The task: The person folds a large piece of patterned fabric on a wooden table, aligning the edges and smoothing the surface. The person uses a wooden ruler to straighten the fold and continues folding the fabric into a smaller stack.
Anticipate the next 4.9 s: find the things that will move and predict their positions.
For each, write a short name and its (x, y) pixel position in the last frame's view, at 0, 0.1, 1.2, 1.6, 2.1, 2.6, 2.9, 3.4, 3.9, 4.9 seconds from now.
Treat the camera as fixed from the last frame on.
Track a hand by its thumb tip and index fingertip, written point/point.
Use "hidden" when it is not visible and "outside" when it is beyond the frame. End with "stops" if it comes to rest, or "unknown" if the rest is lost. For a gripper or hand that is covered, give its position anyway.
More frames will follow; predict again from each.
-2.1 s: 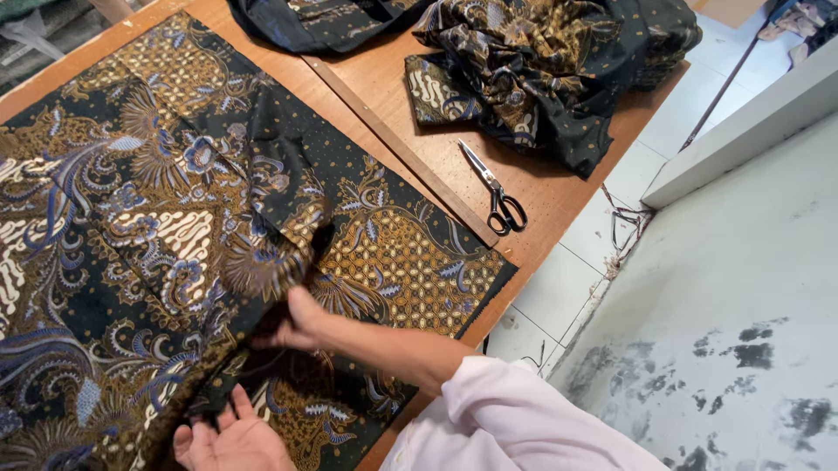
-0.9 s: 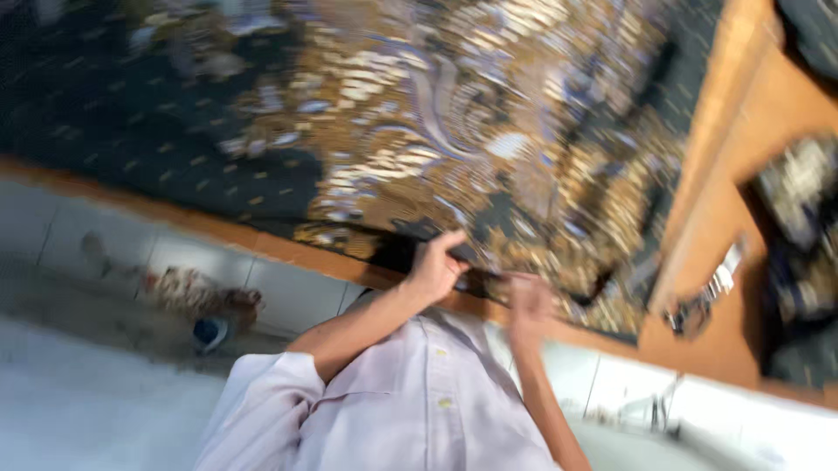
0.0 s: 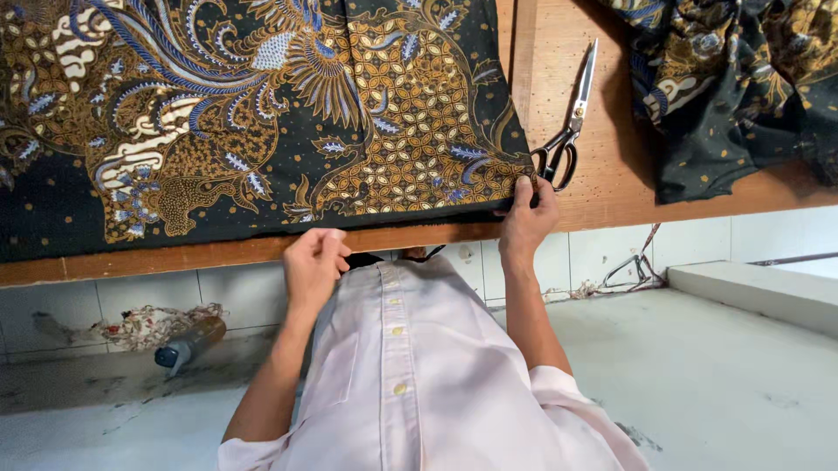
large black and gold batik fabric sheet: (262, 118) (270, 115) (268, 42) outside outside outside outside (253, 105) (267, 174) (295, 197)
left hand: (337, 227)/(336, 222) (385, 237)/(365, 208) (448, 201)/(462, 178) (449, 193)/(467, 175) (447, 198)/(464, 184) (460, 184)/(464, 179) (461, 187)/(449, 189) (456, 192)/(454, 182) (288, 222)/(287, 207) (229, 235)/(233, 226)
right hand: (525, 175)/(518, 176) (514, 175)/(510, 173) outside outside outside outside outside (474, 122)/(498, 135) (520, 171)/(529, 158) (501, 185)/(509, 169)

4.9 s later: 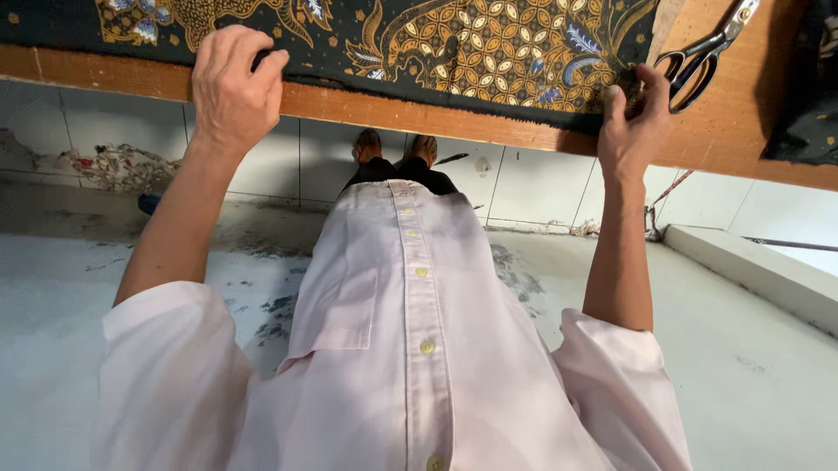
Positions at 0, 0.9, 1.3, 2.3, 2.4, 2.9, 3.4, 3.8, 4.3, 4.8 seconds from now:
large black and gold batik fabric sheet: (367, 46) (357, 45) (362, 49) (306, 26) (289, 26) outside outside outside outside outside
left hand: (274, 76)/(282, 65) (347, 89)/(347, 82) (102, 68)/(108, 56) (17, 36)/(23, 30) (3, 30)/(13, 28) outside outside outside outside outside
right hand: (612, 98)/(632, 78) (619, 114)/(637, 94) (623, 126)/(642, 108) (614, 109)/(621, 99) (603, 96)/(615, 82) (284, 74)/(256, 46) (210, 27)/outside outside outside outside

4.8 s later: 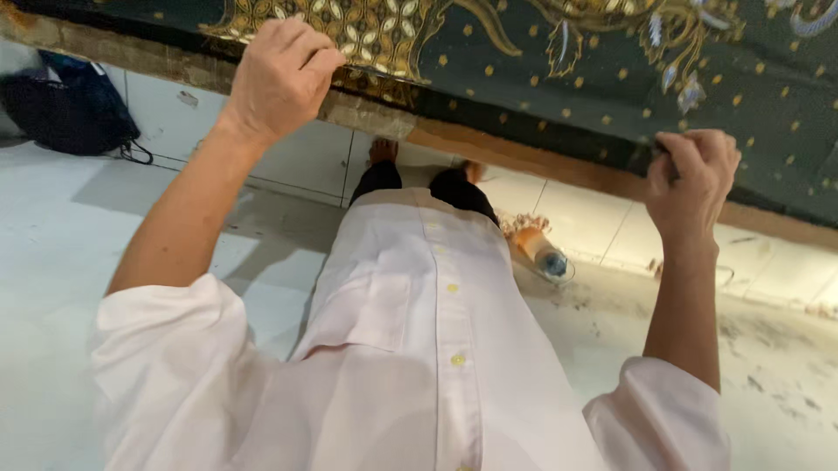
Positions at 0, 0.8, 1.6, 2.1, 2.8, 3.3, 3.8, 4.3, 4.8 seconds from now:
large black and gold batik fabric sheet: (511, 65) (518, 57) outside outside outside outside outside outside outside
left hand: (324, 73)/(334, 66) (318, 95)/(337, 85) (680, 168)/(692, 159) (766, 192)/(780, 180) (734, 191)/(741, 182) (801, 188)/(798, 180) (784, 173)/(788, 151) (746, 182)/(750, 164) (698, 175)/(711, 160)
right hand: (667, 161)/(659, 153) (634, 172)/(629, 161) (792, 212)/(808, 200) outside outside outside outside outside outside

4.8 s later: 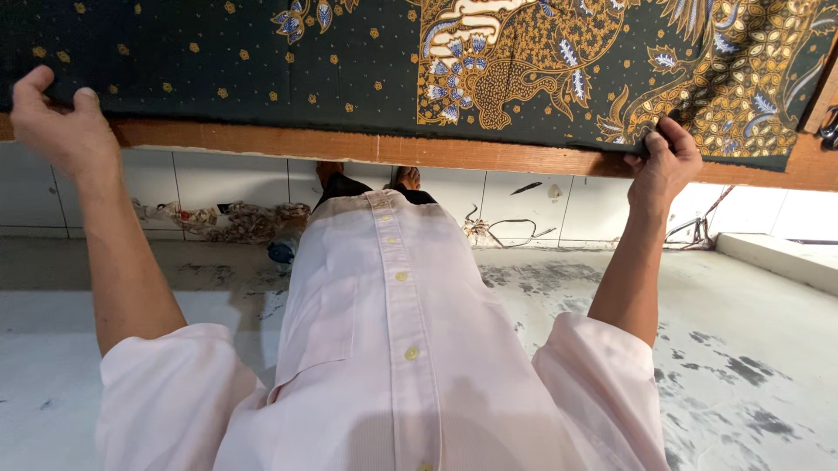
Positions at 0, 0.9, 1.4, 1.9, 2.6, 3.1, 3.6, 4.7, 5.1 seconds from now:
large black and gold batik fabric sheet: (393, 72) outside outside outside outside outside outside (626, 64) (645, 87)
left hand: (83, 100)/(53, 77) (417, 134)/(410, 126) (405, 141)/(402, 129) (428, 165)/(410, 139) (427, 164)/(406, 142) (421, 120)/(427, 109) unknown
right hand: (654, 130)/(658, 116) (654, 129)/(663, 115) (680, 128)/(702, 117) (734, 101)/(771, 107) outside outside outside (803, 142)/(804, 131) outside

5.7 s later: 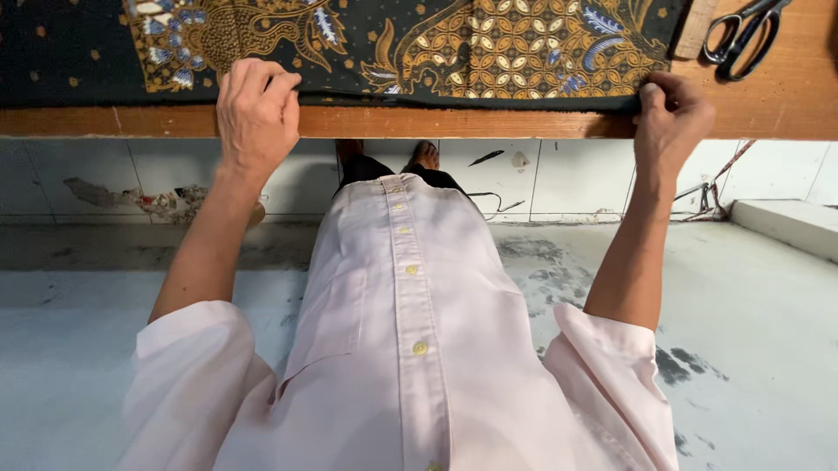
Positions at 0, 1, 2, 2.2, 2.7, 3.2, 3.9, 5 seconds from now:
large black and gold batik fabric sheet: (340, 50) (253, 55) outside outside outside outside outside outside
long wooden ruler: (697, 26) (697, 26) (697, 26) (697, 26) (697, 26) (697, 26) outside outside
left hand: (291, 93)/(296, 83) (54, 83)/(60, 79) (238, 1)/outside outside outside outside (255, 52)/(214, 1) outside
right hand: (652, 86)/(650, 74) (302, 101)/(274, 83) outside outside outside outside outside (1, 64)/outside

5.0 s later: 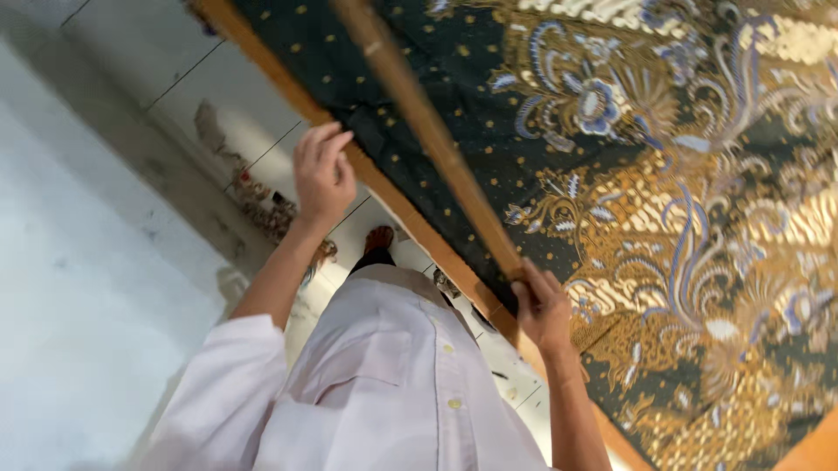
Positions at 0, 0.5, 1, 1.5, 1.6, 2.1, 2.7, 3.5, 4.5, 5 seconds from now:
large black and gold batik fabric sheet: (615, 183) (588, 201) (516, 180) stops
long wooden ruler: (426, 124) (433, 167) (546, 189) (705, 215) (602, 225) (795, 239) (766, 51) outside outside outside
left hand: (344, 155)/(351, 138) (425, 226)/(441, 216) (462, 251)/(476, 237) (502, 269)/(510, 255) (532, 294)/(544, 277) (551, 295)/(556, 272) (551, 282)/(551, 258) (511, 291)/(505, 273) (495, 300)/(495, 273) (499, 284)/(498, 261)
right hand: (522, 281)/(528, 258) (505, 288)/(510, 266) (567, 277)/(577, 250) (668, 272)/(678, 253) (624, 307)/(630, 285) (758, 291)/(782, 272) (738, 114)/(748, 97) (826, 152)/(836, 134) outside (811, 219)/(827, 198)

